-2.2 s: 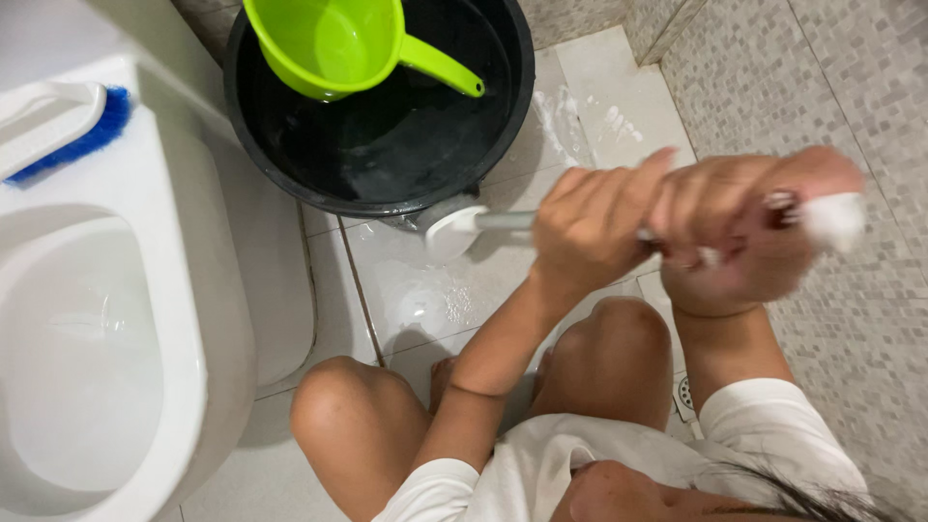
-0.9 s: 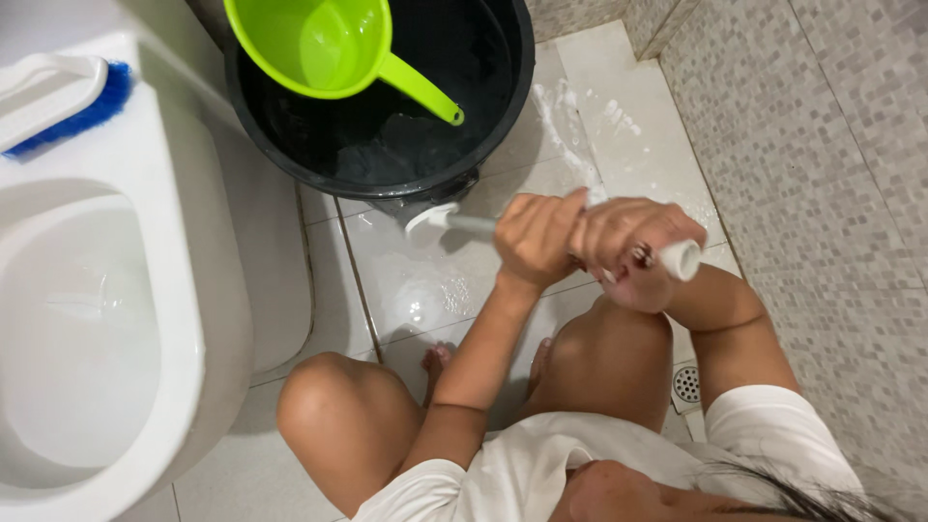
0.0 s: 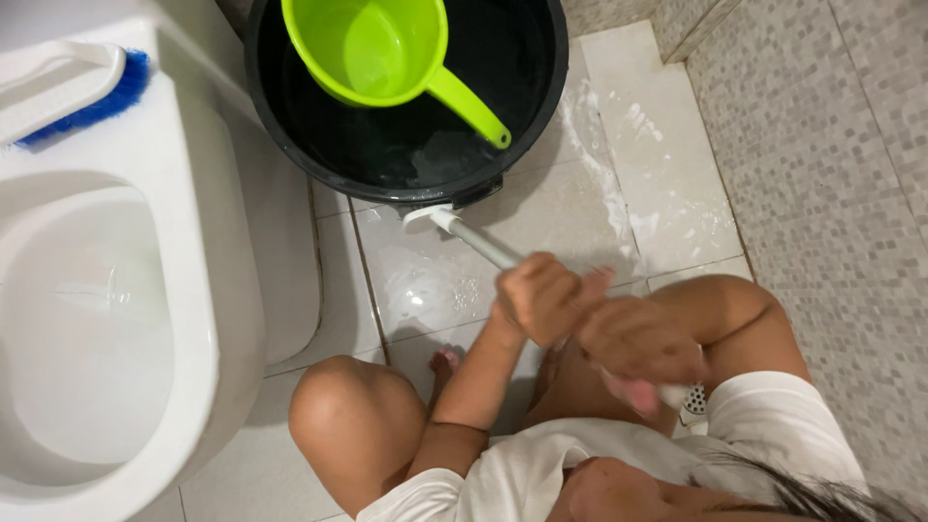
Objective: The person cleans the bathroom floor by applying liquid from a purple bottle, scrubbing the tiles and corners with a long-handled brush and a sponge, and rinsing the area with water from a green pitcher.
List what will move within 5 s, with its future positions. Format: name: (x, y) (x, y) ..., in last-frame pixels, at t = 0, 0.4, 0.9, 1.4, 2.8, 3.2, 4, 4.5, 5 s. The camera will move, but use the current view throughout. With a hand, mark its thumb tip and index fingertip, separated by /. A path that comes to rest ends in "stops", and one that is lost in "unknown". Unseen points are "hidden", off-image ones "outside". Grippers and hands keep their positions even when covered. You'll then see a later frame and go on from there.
white long-handled scrub brush: (508, 261) (498, 258) (478, 244) (482, 250) (520, 211) (556, 199) (566, 184) (605, 152) (661, 109)
left hand: (589, 270)/(593, 269) (586, 264)/(571, 291) (523, 223)/(515, 211) (527, 237)/(520, 240) (572, 202)/(566, 207) (634, 194)/(647, 193) (647, 176)/(640, 170) (680, 139)/(686, 130) (733, 103)/(767, 84)
right hand: (651, 396)/(624, 361) (640, 422)/(619, 369) (524, 274)/(520, 265) (556, 301)/(536, 313) (583, 252)/(588, 265) (705, 244)/(697, 273) (644, 207)/(643, 199) (830, 167)/(756, 193) outside/(849, 170)

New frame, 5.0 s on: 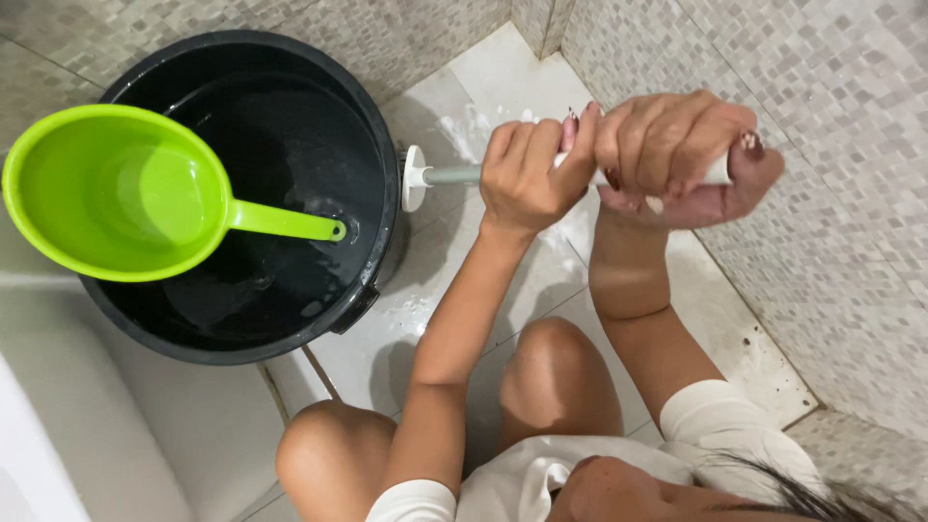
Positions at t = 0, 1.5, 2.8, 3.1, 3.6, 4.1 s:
white long-handled scrub brush: (493, 174) (410, 304) (521, 245) (462, 270) (429, 160) (473, 229)
left hand: (561, 134)/(579, 113) (476, 297)/(484, 272) (556, 260)/(563, 243) (496, 273)/(491, 279) (449, 146)/(443, 157) (512, 262)/(487, 233)
right hand: (742, 139)/(674, 185) (486, 298)/(489, 283) (572, 275)/(575, 270) (482, 344)/(489, 342) (442, 174)/(450, 182) (527, 251)/(536, 265)

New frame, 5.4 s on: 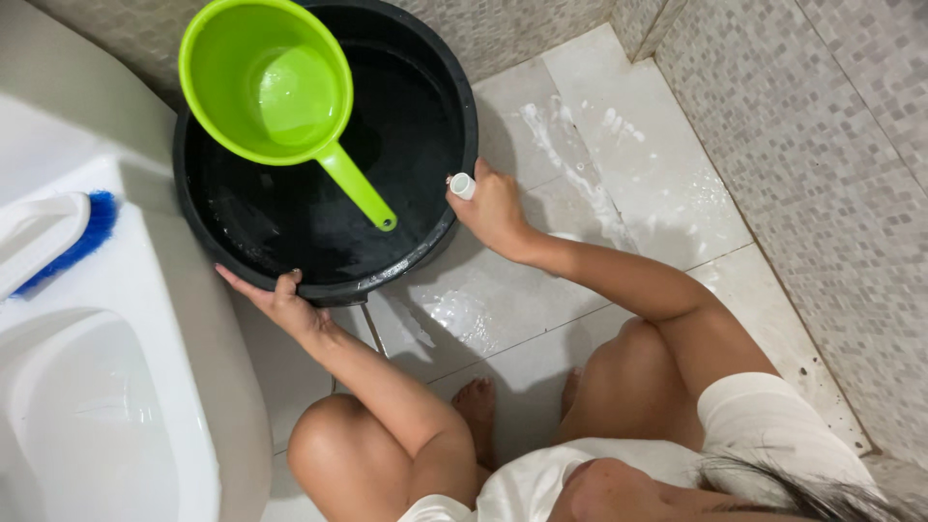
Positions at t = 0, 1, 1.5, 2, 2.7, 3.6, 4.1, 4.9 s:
white long-handled scrub brush: (463, 188) (517, 56) (444, 28) (477, 50) outside (488, 69) (496, 117) (455, 116)
large black bucket: (326, 151) (296, 138) stops
left hand: (296, 277)/(218, 257) (568, 111)/(562, 89) (511, 76)/(508, 64) (535, 95)/(529, 81) (564, 57)/(550, 35) (540, 106)/(544, 102) (530, 128)/(533, 133) (495, 220)/(504, 218)
right hand: (451, 182)/(473, 179) (598, 170)/(591, 135) (538, 107)/(519, 77) (553, 122)/(543, 96) (579, 85)/(573, 48) (562, 132)/(552, 107) (550, 158)/(533, 132) (520, 139)/(489, 120)

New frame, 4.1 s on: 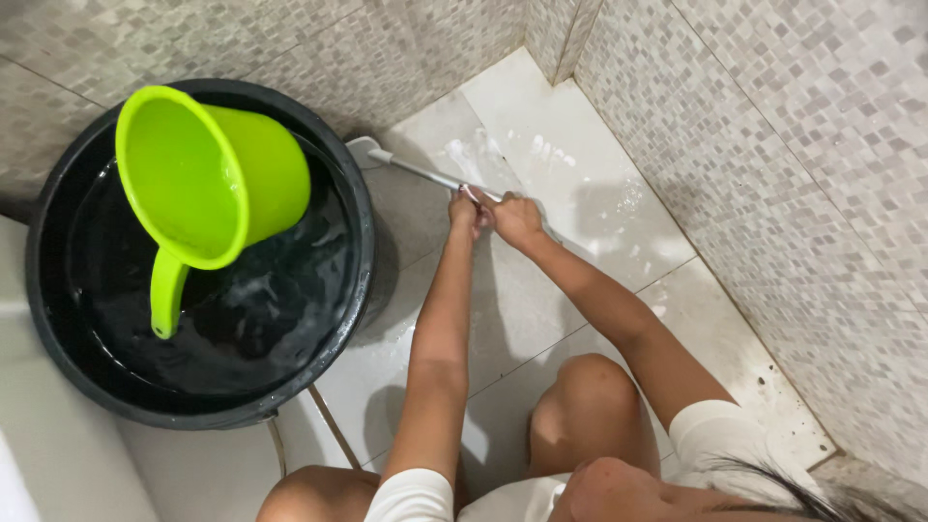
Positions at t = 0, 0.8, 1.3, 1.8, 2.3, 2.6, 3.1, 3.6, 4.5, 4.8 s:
white long-handled scrub brush: (432, 175) (389, 183) (423, 150) (493, 84) (406, 160) (486, 104) (431, 141) (472, 36) (439, 231) (507, 312)
left hand: (469, 181)/(473, 185) (447, 276)/(456, 271) (441, 280)/(449, 272) (438, 298)/(447, 290) (438, 295)/(445, 288) (441, 298)/(448, 289) (462, 298)/(470, 289) (458, 309)/(463, 301) (475, 275)/(462, 234) (570, 329)/(562, 313)
right hand: (492, 211)/(470, 189) (459, 197)/(425, 182) (501, 170)/(463, 154) (580, 110)/(559, 85) (469, 166)/(444, 149) (570, 123)/(552, 99) (493, 160)/(479, 136) (560, 71)/(564, 32) (478, 262)/(478, 257) (580, 343)/(563, 330)

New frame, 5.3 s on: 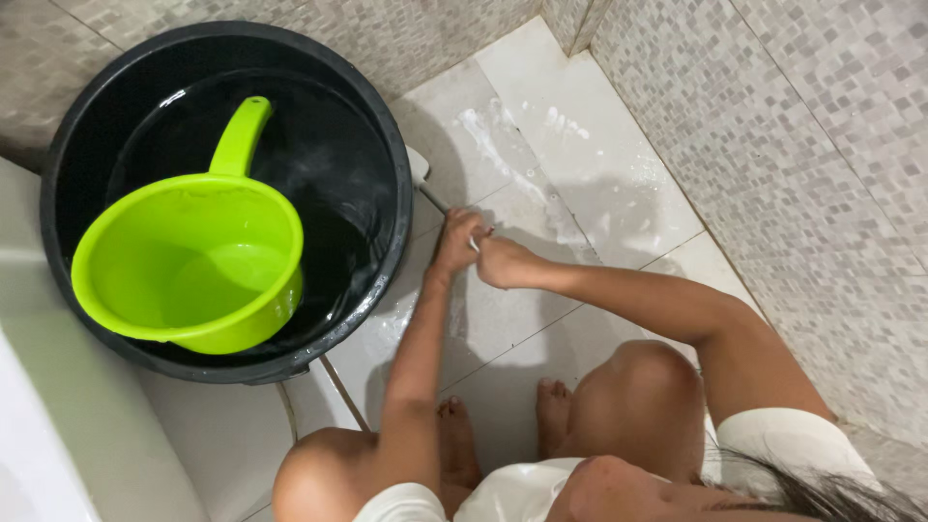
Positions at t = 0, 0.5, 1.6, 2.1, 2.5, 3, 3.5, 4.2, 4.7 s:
white long-handled scrub brush: (441, 207) (452, 317) (467, 234) (416, 150) (474, 214) (483, 197) (460, 106) (420, 163) (481, 137)
left hand: (489, 234)/(476, 233) (489, 364)/(470, 356) (516, 261)/(502, 259) (463, 147)/(449, 148) (523, 232)/(521, 229) (543, 209)/(538, 210) (506, 130)/(498, 119) (470, 171)/(459, 176) (520, 161)/(511, 159)
right hand: (488, 261)/(478, 233) (478, 404)/(480, 353) (522, 296)/(497, 257) (447, 155)/(462, 162) (526, 250)/(533, 249) (550, 233)/(541, 217) (502, 133)/(506, 126) (472, 191)/(471, 183) (517, 179)/(517, 171)

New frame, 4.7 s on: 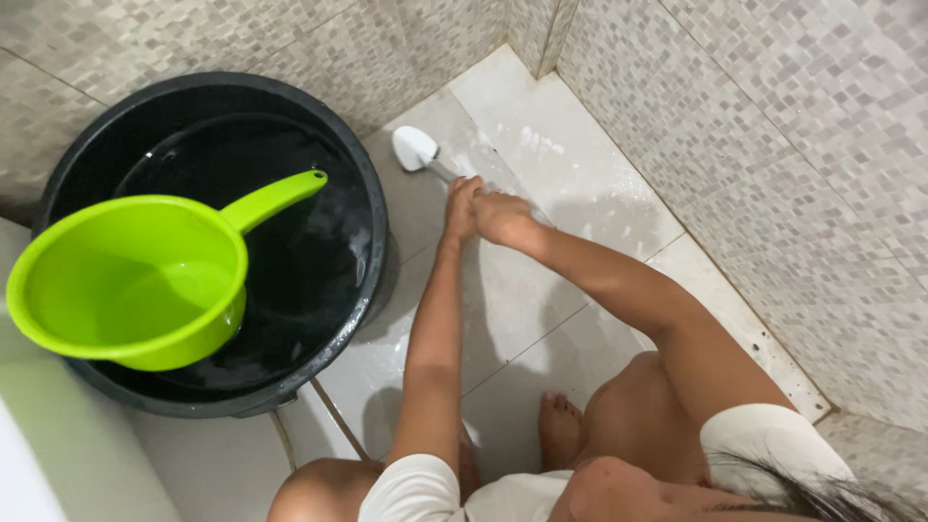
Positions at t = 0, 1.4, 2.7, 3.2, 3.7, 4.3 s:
white long-handled scrub brush: (450, 177) (455, 212) (492, 144) (425, 180) (434, 163) (507, 120)
left hand: (489, 196)/(480, 195) (509, 218)/(500, 216) (539, 166)/(524, 170) (466, 192)/(461, 197) (464, 181)/(456, 185) (533, 147)/(527, 146)
right hand: (487, 213)/(486, 206) (510, 233)/(508, 231) (528, 187)/(531, 180) (464, 211)/(466, 199) (453, 206)/(457, 195) (523, 163)/(529, 153)

